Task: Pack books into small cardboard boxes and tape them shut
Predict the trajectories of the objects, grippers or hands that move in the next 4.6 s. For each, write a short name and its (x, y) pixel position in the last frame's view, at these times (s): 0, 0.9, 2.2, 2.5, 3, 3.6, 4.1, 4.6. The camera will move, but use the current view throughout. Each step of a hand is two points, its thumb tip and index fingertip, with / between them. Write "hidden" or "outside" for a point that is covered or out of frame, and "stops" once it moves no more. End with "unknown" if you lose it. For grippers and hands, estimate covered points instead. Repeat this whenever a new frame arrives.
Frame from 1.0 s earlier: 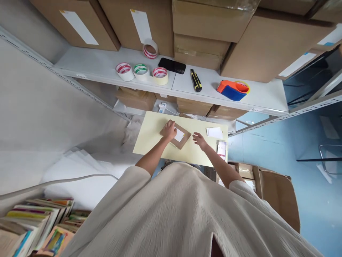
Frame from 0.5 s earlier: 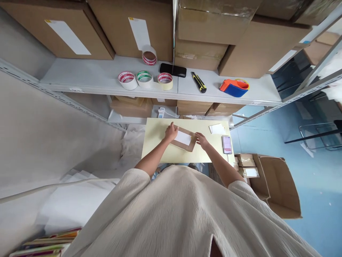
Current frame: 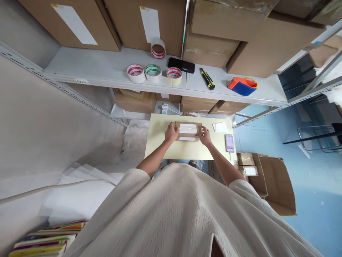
white label sheet: (221, 127) (221, 127) (219, 126) (224, 124) (235, 127) (239, 125) (228, 116) (204, 123)
left hand: (177, 127)/(174, 122) (192, 129)/(193, 126) (211, 135)/(212, 133) (217, 135)/(218, 132) (222, 131)/(223, 125) (223, 129)/(223, 124) (228, 116)/(223, 120) (201, 124)/(198, 126)
right hand: (197, 132)/(199, 127) (210, 136)/(209, 133) (219, 125)/(217, 126) (231, 124)/(230, 122) (239, 125)/(240, 127) (244, 125)/(245, 129) (226, 121)/(224, 120) (202, 126)/(200, 125)

